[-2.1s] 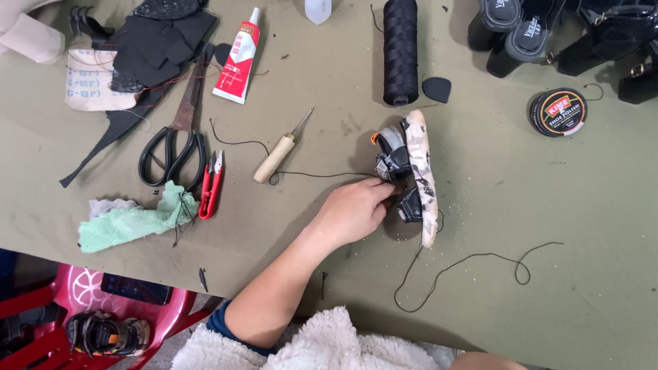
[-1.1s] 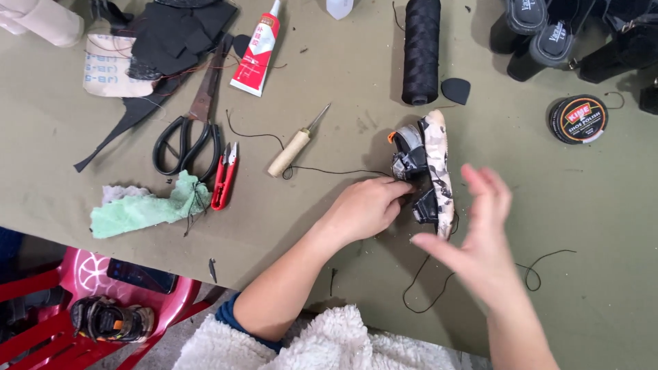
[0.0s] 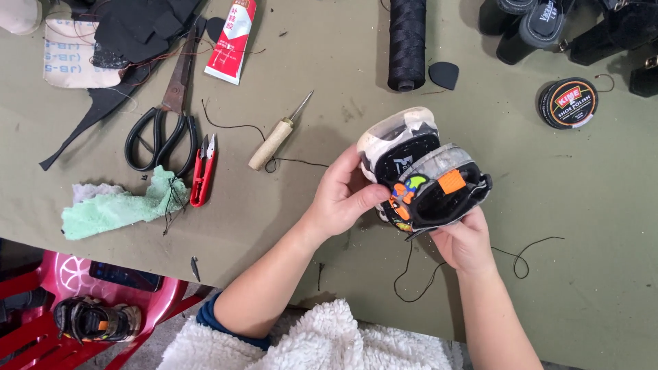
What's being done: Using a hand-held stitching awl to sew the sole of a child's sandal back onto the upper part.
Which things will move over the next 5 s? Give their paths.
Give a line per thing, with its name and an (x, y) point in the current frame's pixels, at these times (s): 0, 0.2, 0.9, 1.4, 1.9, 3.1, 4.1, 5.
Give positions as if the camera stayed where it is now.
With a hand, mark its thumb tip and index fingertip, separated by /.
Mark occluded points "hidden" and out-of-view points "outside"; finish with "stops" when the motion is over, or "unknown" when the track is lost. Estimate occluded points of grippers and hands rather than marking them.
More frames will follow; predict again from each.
child's black sandal with camouflage sole: (419, 173) (422, 173) (402, 154) (407, 154) (388, 143) (373, 139) (385, 148) (388, 141)
length of black thread: (432, 277) (432, 277) (430, 282) (428, 281) (459, 259) (447, 261) stops
left hand: (391, 190)/(385, 135) (392, 193)/(384, 142) (367, 141)/(370, 116) (373, 155)/(370, 118) (339, 127)/(354, 132) (334, 119)/(346, 120) (381, 193)/(386, 149) (371, 173)/(369, 138)
right hand: (430, 214)/(435, 181) (436, 199)/(460, 181) (438, 201)/(441, 184) (429, 203)/(434, 190) (483, 249)/(480, 261) outside/(623, 320) (428, 184)/(412, 146) (436, 175)/(415, 144)

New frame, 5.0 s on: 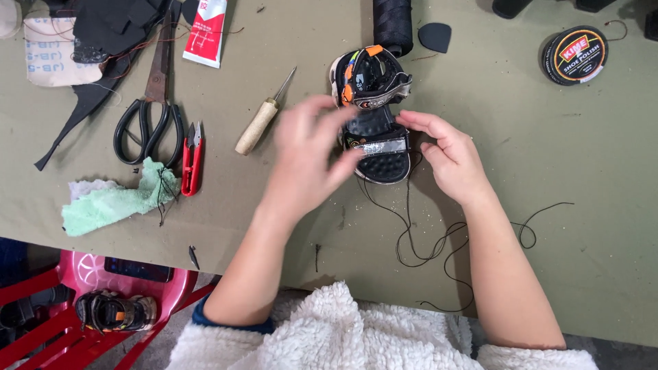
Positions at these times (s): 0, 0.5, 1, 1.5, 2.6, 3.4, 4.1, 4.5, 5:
child's black sandal with camouflage sole: (372, 115) (372, 115) (375, 107) (395, 152) (442, 154) (426, 150) (420, 147) stops
wooden-handled stitching awl: (261, 119) (261, 118) (341, 137) (340, 132) (491, 119) (417, 132) (417, 133) (412, 129) (416, 115)
left hand: (355, 150)/(348, 112) (254, 138)/(245, 118) (345, 139)/(339, 116) (334, 139)/(324, 113) (533, 122)/(517, 100) (442, 134)/(434, 111) (438, 136)/(432, 112) (435, 128)/(428, 105) (442, 113)/(432, 89)
right hand: (427, 147)/(401, 115) (426, 150)/(409, 120) (385, 116)/(404, 120) (405, 129)/(409, 126) (446, 168)/(466, 159) (440, 168)/(430, 153) (411, 177)/(410, 150) (403, 180)/(413, 147) (398, 185)/(411, 147)

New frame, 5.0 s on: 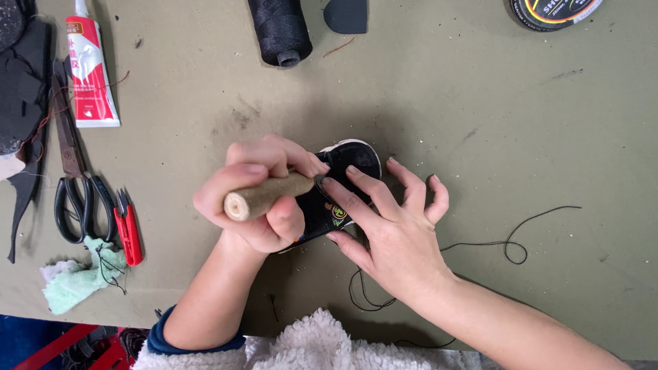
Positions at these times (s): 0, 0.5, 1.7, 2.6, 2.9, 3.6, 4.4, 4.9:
child's black sandal with camouflage sole: (317, 200) (317, 200) (320, 200) (301, 212) (301, 212) (309, 205) (317, 205) (321, 203)
wooden-handled stitching awl: (271, 193) (284, 198) (284, 197) (271, 187) (265, 191) (275, 199) (279, 209) (283, 200)
left hand: (281, 204)/(260, 172) (293, 210)/(279, 180) (297, 212)/(280, 178) (285, 200)/(275, 170) (277, 205)/(271, 173) (287, 217)/(279, 183) (288, 225)/(281, 194) (301, 212)/(290, 183)
right hand: (330, 231)/(331, 185) (331, 232)/(331, 183) (332, 233)/(330, 181) (392, 169)/(382, 157) (381, 175)/(372, 161) (332, 226)/(338, 188) (328, 225)/(332, 189) (328, 225)/(332, 188)

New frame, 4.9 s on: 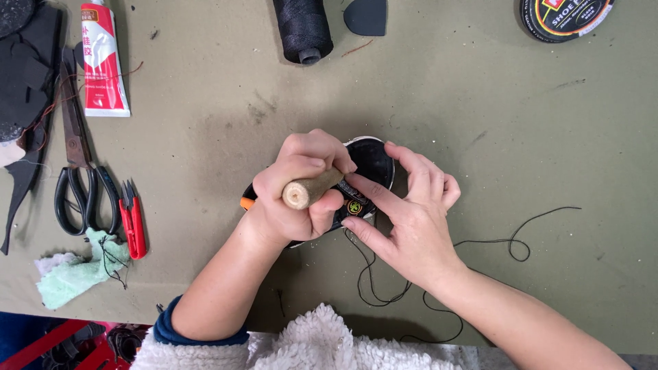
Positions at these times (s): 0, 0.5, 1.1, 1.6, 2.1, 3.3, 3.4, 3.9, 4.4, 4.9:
child's black sandal with camouflage sole: (339, 195) (342, 203) (342, 203) (342, 203) (342, 203) (337, 223) (339, 217) (323, 207) (304, 207) (293, 221)
wooden-handled stitching awl: (314, 187) (328, 172) (343, 163) (344, 158) (342, 159) (306, 192) (288, 249) (315, 283) (263, 265) (258, 279)
left hand: (331, 199)/(320, 172) (350, 188)/(345, 161) (365, 180)/(361, 161) (363, 173)/(362, 157) (356, 174)/(359, 160) (326, 205)/(323, 171) (302, 261)/(317, 207) (302, 305)/(300, 321) (261, 279)/(254, 261) (254, 294)/(259, 268)
right hand: (344, 218)/(348, 182) (373, 158)/(355, 93) (306, 170)/(286, 164) (310, 166)/(293, 167) (305, 162)/(306, 176) (459, 100)/(424, 122) (445, 129)/(401, 150) (372, 243)/(339, 178) (327, 284)/(309, 218) (326, 314)/(304, 251)

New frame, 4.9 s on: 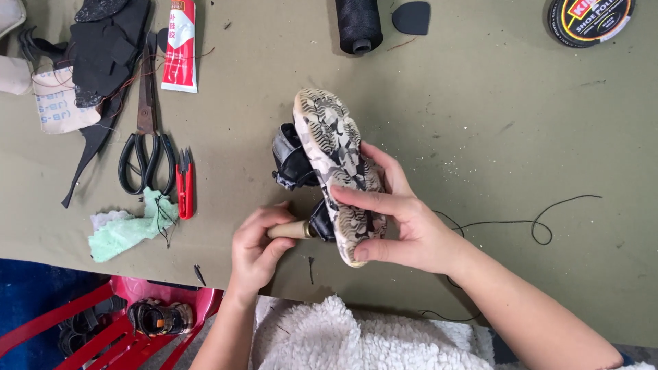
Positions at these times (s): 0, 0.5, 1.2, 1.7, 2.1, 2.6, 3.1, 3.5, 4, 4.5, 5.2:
child's black sandal with camouflage sole: (331, 175) (328, 177) (328, 179) (323, 177) (334, 165) (331, 172) (322, 174) (318, 173) (318, 174) (318, 175) (320, 168)
wooden-handled stitching awl: (292, 230) (292, 232) (299, 235) (296, 229) (298, 216) (296, 225) (289, 231) (293, 233) (296, 232) (299, 232) (300, 226)
length of black thread: (468, 225) (468, 225) (468, 225) (468, 225) (468, 225) (468, 225) (468, 225) (468, 225) (468, 225) (468, 225) (428, 229)
left hand: (289, 241)/(293, 224) (288, 243)/(293, 226) (297, 248)/(299, 230) (302, 238)/(299, 222) (305, 223)/(294, 202) (297, 233)/(291, 221) (298, 240)/(283, 225) (302, 243)/(284, 230) (303, 239)/(290, 238) (307, 240)/(292, 233) (306, 227)/(300, 210)
right hand: (356, 252)/(341, 194) (356, 253)/(335, 197) (357, 243)/(335, 189) (348, 253)/(331, 198) (342, 245)/(365, 146) (350, 232)/(345, 157) (350, 235)/(339, 160) (346, 235)/(335, 159) (347, 236)/(337, 161) (348, 238)/(335, 162) (373, 196)/(368, 187)

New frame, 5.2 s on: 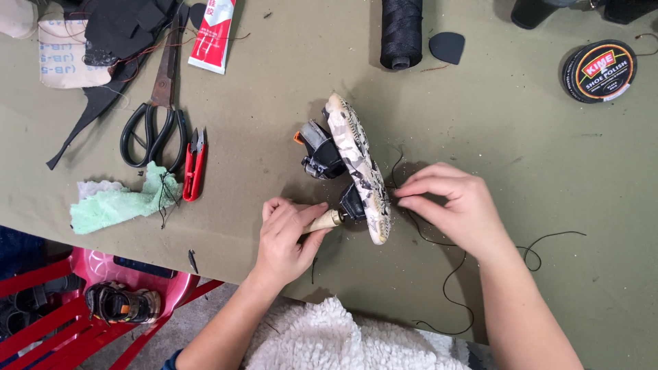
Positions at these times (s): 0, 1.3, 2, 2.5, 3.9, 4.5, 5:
child's black sandal with camouflage sole: (352, 168) (352, 168) (352, 168) (352, 168) (352, 168) (358, 159) (376, 157)
wooden-handled stitching awl: (323, 221) (323, 221) (324, 221) (324, 221) (323, 220) (342, 224) (379, 235)
length of black thread: (437, 242) (448, 260) (447, 265) (445, 269) (477, 247) (484, 250) (484, 250)
left hand: (328, 224)/(325, 206) (330, 224)/(329, 207) (329, 224)/(328, 208) (328, 225)/(327, 208) (331, 227)/(328, 206) (353, 235)/(347, 209) (368, 225)/(396, 245)
right hand: (400, 202)/(398, 193) (408, 198)/(403, 197) (397, 205)/(419, 191) (401, 197)/(401, 196) (403, 207)/(391, 205) (396, 201)/(412, 189) (428, 182)/(434, 173)

